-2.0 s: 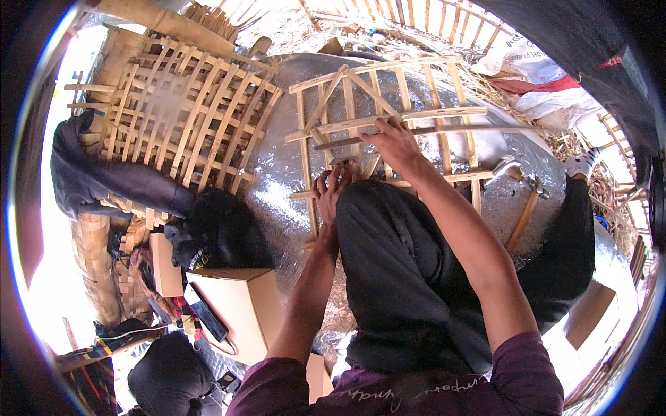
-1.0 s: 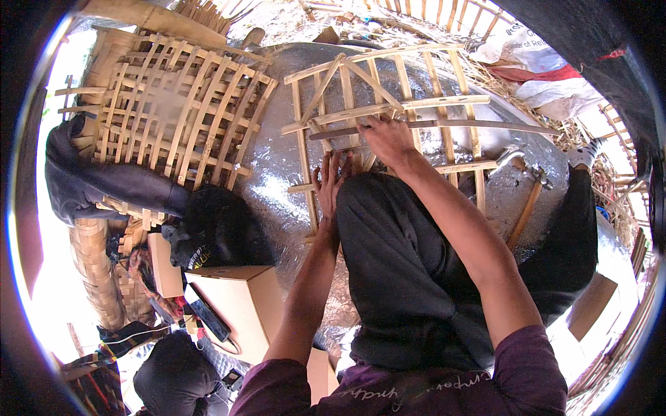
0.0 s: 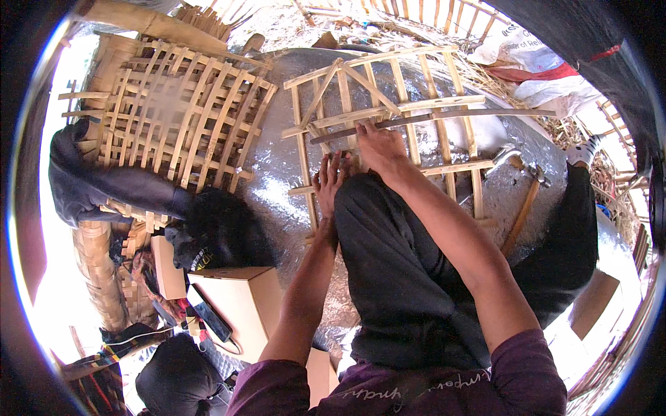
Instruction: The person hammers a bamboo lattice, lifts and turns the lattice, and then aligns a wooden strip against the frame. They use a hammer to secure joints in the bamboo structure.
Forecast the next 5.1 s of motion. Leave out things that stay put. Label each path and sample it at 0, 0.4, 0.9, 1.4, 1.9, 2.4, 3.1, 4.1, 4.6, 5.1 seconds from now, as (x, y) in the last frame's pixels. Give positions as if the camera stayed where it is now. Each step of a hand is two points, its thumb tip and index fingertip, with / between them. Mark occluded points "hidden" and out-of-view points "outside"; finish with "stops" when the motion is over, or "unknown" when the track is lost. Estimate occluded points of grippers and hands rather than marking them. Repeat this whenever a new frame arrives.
long thin bamboo strip: (431, 116) (431, 115) (426, 107) (424, 101) (415, 80) (420, 79) (543, 178) (569, 280) stops
short bamboo slat: hidden hidden hidden (354, 156) (357, 158) (355, 156) (349, 156) (328, 176) (316, 181) (322, 176)
left hand: (357, 178)/(347, 154) (357, 178)/(349, 154) (356, 179)/(350, 157) (355, 179)/(349, 157) (355, 183)/(351, 160) (358, 181)/(352, 158) (353, 176)/(344, 153) (316, 178)/(318, 172) (302, 182)/(303, 178) (311, 178)/(311, 173)
right hand: (367, 141)/(364, 124) (369, 131)/(366, 123) (365, 119)/(355, 110) (363, 108)/(352, 100) (363, 94)/(349, 87) (373, 91)/(347, 83) (541, 183)/(540, 166) (537, 259)/(541, 249) stops

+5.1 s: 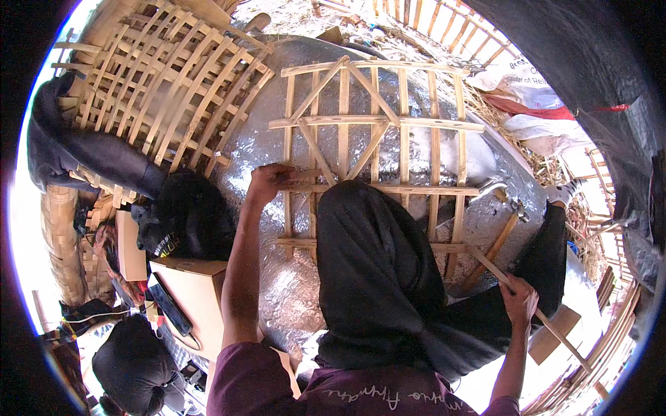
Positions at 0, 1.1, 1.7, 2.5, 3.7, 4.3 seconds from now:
short bamboo slat: (302, 175) (302, 174) (311, 172) (323, 169) (337, 162) (337, 161)
left hand: (290, 175)/(291, 170) (298, 179)/(303, 170) (296, 179)/(304, 168) (318, 179)/(317, 154) (326, 169)/(348, 159) (330, 173)/(348, 158)

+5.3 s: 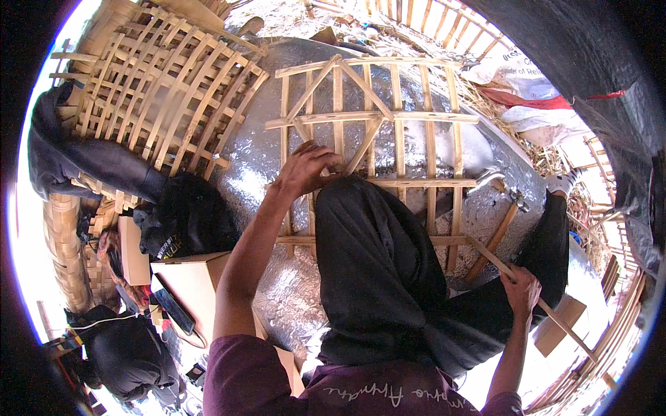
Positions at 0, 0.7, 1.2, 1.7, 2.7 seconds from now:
bamboo lattice frame with diamond brace: (371, 149) (371, 149) (371, 149) (375, 138) (506, 136)
long thin bamboo strip: (539, 302) (539, 303) (537, 303) (547, 308) (492, 373)
short bamboo slat: (331, 166) (336, 155) hidden hidden (441, 70)
left hand: (331, 173)/(339, 156) (329, 163)/(346, 151) (336, 160)/(349, 146) (330, 142)/(340, 127) (390, 66)/(423, 59)
right hand: (502, 273)/(511, 268) (502, 273)/(512, 269) (501, 274)/(514, 264) (519, 285)/(528, 276) (505, 357)/(516, 355)

